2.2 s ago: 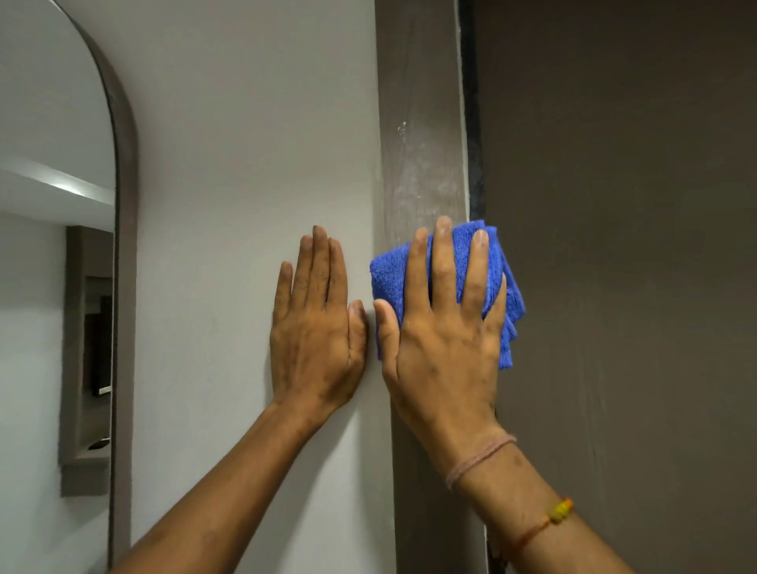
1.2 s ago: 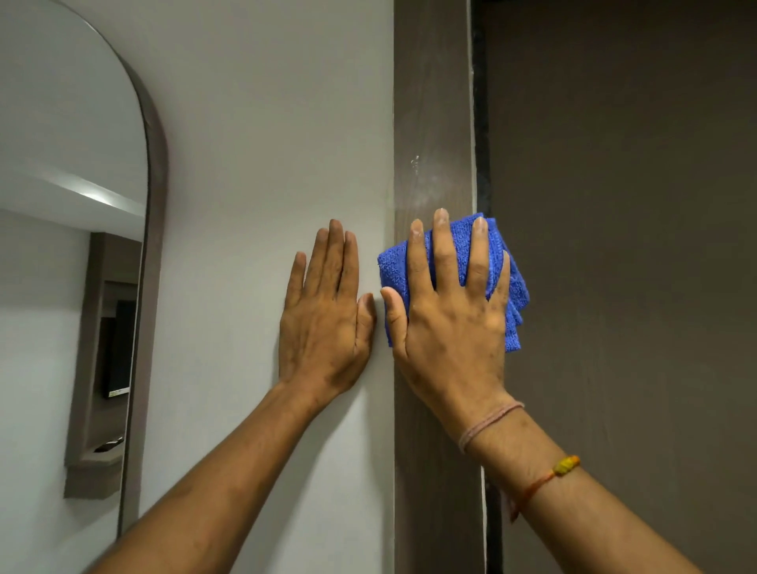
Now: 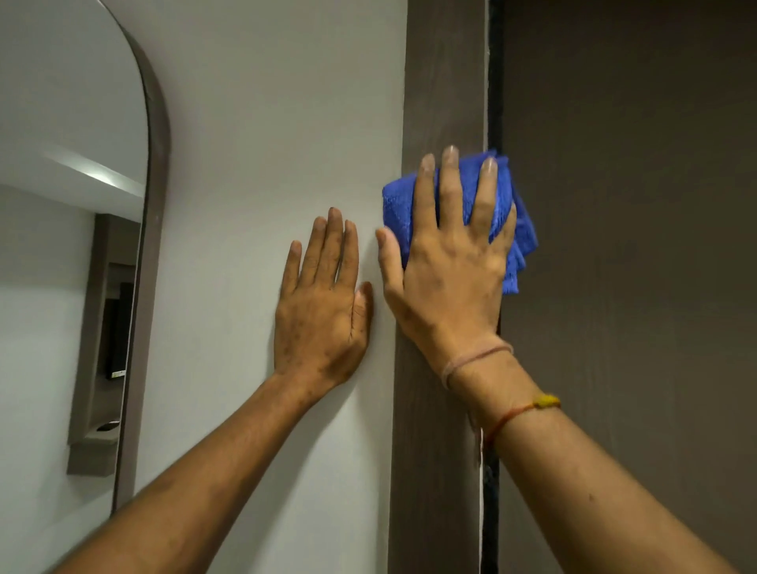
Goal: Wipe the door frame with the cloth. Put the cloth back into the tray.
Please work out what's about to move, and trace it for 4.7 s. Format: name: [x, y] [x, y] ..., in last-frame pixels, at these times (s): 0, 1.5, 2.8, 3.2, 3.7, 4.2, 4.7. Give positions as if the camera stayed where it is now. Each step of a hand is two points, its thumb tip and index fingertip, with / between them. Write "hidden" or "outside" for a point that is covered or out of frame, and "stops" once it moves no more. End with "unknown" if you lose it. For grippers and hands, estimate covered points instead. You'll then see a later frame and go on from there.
blue folded cloth: [459, 221] [456, 236] [453, 239] [474, 368] outside hidden hidden
left hand: [365, 282]/[346, 221] [362, 286]/[345, 226] [361, 288]/[345, 228] [373, 325]/[381, 296] outside unknown
right hand: [381, 229]/[433, 165] [387, 245]/[422, 185] [384, 253]/[422, 190] [446, 399]/[466, 330] outside unknown

